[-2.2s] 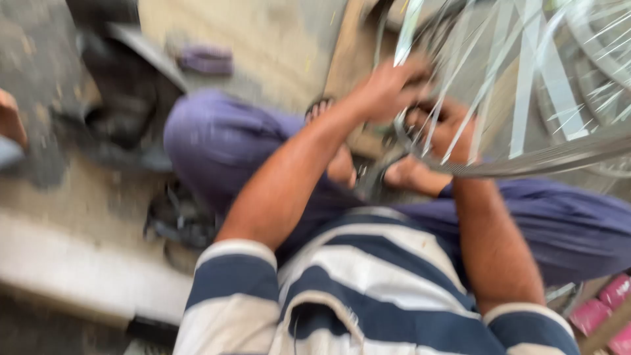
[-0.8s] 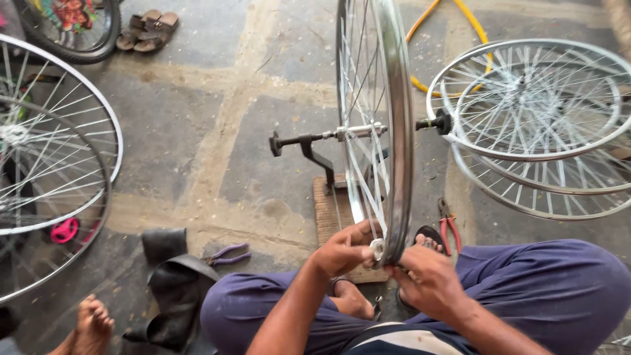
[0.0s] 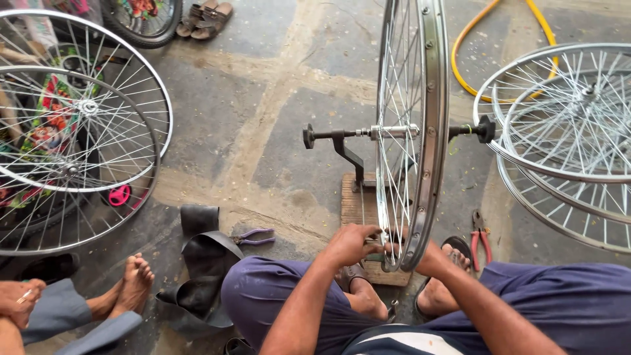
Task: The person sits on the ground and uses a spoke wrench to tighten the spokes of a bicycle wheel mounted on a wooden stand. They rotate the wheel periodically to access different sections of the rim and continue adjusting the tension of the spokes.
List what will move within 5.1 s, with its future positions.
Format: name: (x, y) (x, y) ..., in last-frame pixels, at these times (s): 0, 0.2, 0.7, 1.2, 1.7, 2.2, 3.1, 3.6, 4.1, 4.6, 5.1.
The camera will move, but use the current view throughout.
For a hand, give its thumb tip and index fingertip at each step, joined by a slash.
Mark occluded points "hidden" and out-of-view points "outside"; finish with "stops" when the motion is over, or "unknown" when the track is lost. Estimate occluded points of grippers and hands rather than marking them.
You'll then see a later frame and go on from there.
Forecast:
silver spoked bicycle wheel: (409, 131) (404, 136) (413, 170) (430, 205) (424, 206) (416, 200) (434, 196) (435, 193) (429, 195) (425, 199) (433, 198)
small round metal spoke wrench: (386, 240) (391, 235) (402, 223) (413, 211) (406, 208) (389, 230) (397, 225) (401, 222) (394, 225) stops
left hand: (379, 244)/(380, 228) (384, 215)/(379, 208) (381, 273)/(382, 252) (381, 264)/(381, 253) (384, 271)/(381, 257) (366, 198)/(364, 189) (391, 207)/(392, 202) (405, 206)/(384, 178) stops
right hand: (387, 246)/(387, 232) (391, 242)/(392, 224) (420, 217)/(422, 204) (407, 217)/(416, 203) (401, 215)/(408, 202) (396, 236)/(390, 222) (385, 231)/(391, 225) (399, 223)/(397, 210) (395, 232)/(392, 217) (402, 232)/(391, 218) (400, 231)/(397, 221)

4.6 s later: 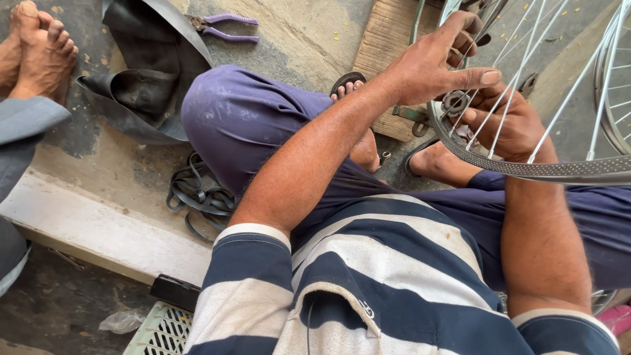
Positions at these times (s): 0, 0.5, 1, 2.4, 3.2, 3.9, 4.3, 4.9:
silver spoked bicycle wheel: (532, 79) (541, 82) (540, 88) (543, 81) (569, 60) (560, 72) (560, 76) (555, 83)
small round metal spoke wrench: (455, 103) (453, 101) (448, 106) (441, 103) (448, 103) (445, 106) (448, 111) (446, 100)
left hand: (488, 81)/(478, 22) (487, 83)/(477, 21) (485, 86)/(477, 24) (464, 69)/(469, 59) (450, 103)/(450, 73) (476, 85)/(471, 24) (487, 98)/(478, 37) (473, 90)/(465, 33)
right hand: (469, 116)/(460, 89) (458, 111)/(459, 93) (460, 115)/(450, 96) (449, 105)/(453, 88) (453, 100)/(453, 93) (452, 104)/(452, 91) (456, 108)/(454, 100) (430, 101)/(442, 88)

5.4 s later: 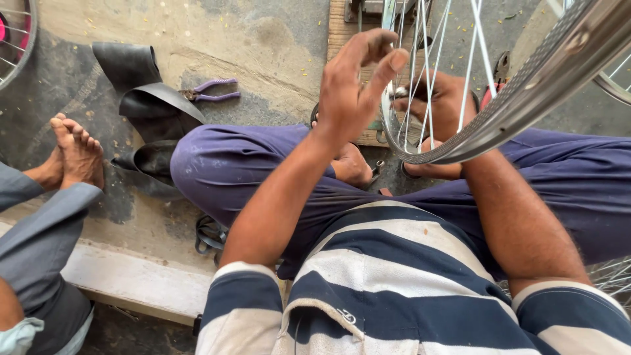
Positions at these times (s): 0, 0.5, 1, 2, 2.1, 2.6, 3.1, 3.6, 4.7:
silver spoked bicycle wheel: (478, 64) (474, 76) (473, 84) (472, 85) (471, 85) (465, 73) (485, 65) (488, 68) (500, 22)
small round metal spoke wrench: (398, 94) (438, 61) (442, 80) (413, 111) (413, 111) (420, 95) (412, 96) (408, 101) (401, 110)
left hand: (410, 59)/(398, 32) (387, 154)/(392, 132) (384, 154)/(386, 132) (386, 147)/(385, 130) (387, 148)/(387, 131) (406, 63)/(389, 27) (436, 63)/(414, 19) (434, 65)/(414, 17) (422, 74)/(402, 14)
right hand: (403, 97)/(404, 89) (443, 73)/(446, 66) (445, 82)/(454, 70) (416, 104)/(411, 111) (418, 102)/(418, 117) (426, 89)/(424, 77) (409, 92)/(409, 77) (414, 101)/(406, 92) (395, 113)/(409, 91)

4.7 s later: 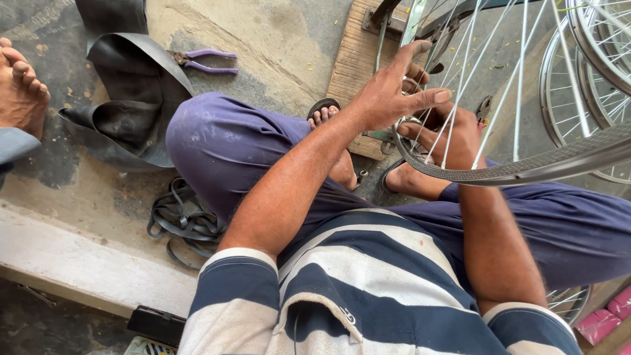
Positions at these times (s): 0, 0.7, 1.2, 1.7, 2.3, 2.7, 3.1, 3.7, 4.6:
silver spoked bicycle wheel: (513, 74) (509, 79) (524, 39) (531, 43) (532, 26) outside outside outside outside
small round metal spoke wrench: (407, 128) (422, 117) (425, 116) (420, 121) (417, 124) (416, 125) (414, 127) (408, 130) (405, 122)
left hand: (440, 100)/(425, 43) (427, 88)/(433, 77) (429, 126)/(425, 107) (433, 99)/(428, 73) (437, 93)/(426, 49) (432, 90)/(420, 56) (436, 95)/(430, 59) (418, 80)/(405, 49) (428, 90)/(407, 58)
right hand: (402, 130)/(417, 113) (423, 116)/(423, 102) (436, 131)/(437, 113) (432, 119)/(429, 106) (429, 117)/(432, 105) (409, 110)/(408, 98) (430, 123)/(417, 99) (404, 133)/(396, 117) (403, 126)/(401, 109)

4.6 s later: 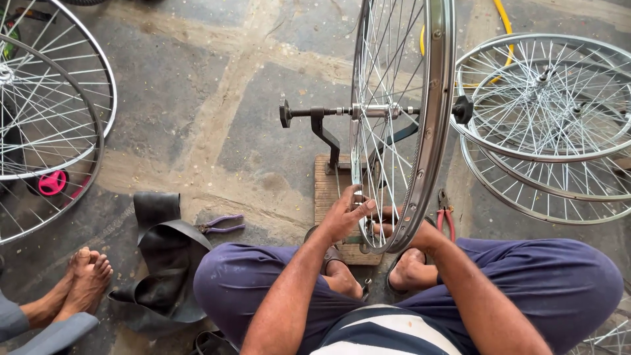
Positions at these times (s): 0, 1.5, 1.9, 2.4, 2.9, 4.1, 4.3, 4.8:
silver spoked bicycle wheel: (396, 111) (409, 177) (412, 127) (382, 99) (394, 103) (411, 158) (409, 156) (403, 162)
small round metal spoke wrench: (376, 228) (370, 219) (372, 216) hidden hidden (368, 213) (366, 215) (360, 222)
left hand: (373, 202)/(359, 185) (369, 197)/(368, 191) (368, 196)/(359, 181) (363, 219)/(367, 207) (370, 223)/(358, 196) (374, 197)/(359, 175) (372, 199)/(360, 177) (369, 203)/(358, 185)
right hand: (373, 231)/(370, 219) (375, 215)/(372, 203) (372, 221)/(372, 209) (368, 220)/(371, 207) (369, 214)/(364, 210) (365, 214)/(365, 204) (361, 214)/(374, 200) (367, 251)/(361, 220)

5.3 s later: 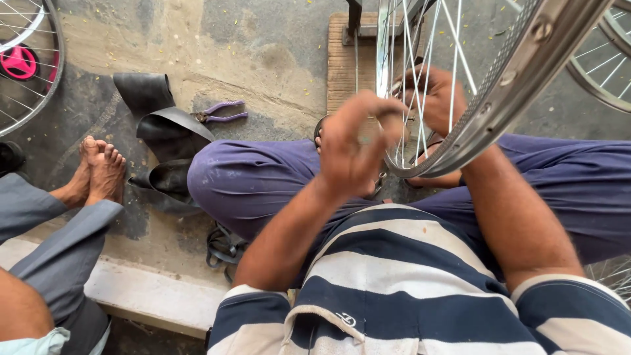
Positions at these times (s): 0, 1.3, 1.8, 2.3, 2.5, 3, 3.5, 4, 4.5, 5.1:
silver spoked bicycle wheel: (468, 64) (457, 85) (458, 83) (427, 82) (438, 74) (446, 73) (451, 72) (456, 74) (454, 74) (447, 76)
small round metal spoke wrench: (399, 91) (419, 106) (413, 109) (402, 118) (397, 123) (391, 118) (393, 113) (393, 112) (390, 116) (388, 119)
left hand: (401, 126)/(403, 110) (378, 165)/(378, 145) (384, 169)/(381, 153) (394, 85)/(353, 40) (408, 70)/(389, 36) stops
right hand: (406, 93)/(402, 83) (421, 115)/(422, 109) (413, 117)/(418, 110) (394, 121)/(391, 111) (398, 116)/(394, 100) (394, 121)/(393, 100) (399, 109)/(396, 93) (396, 104)/(389, 95) (392, 105)/(388, 98) (388, 120)/(383, 108)

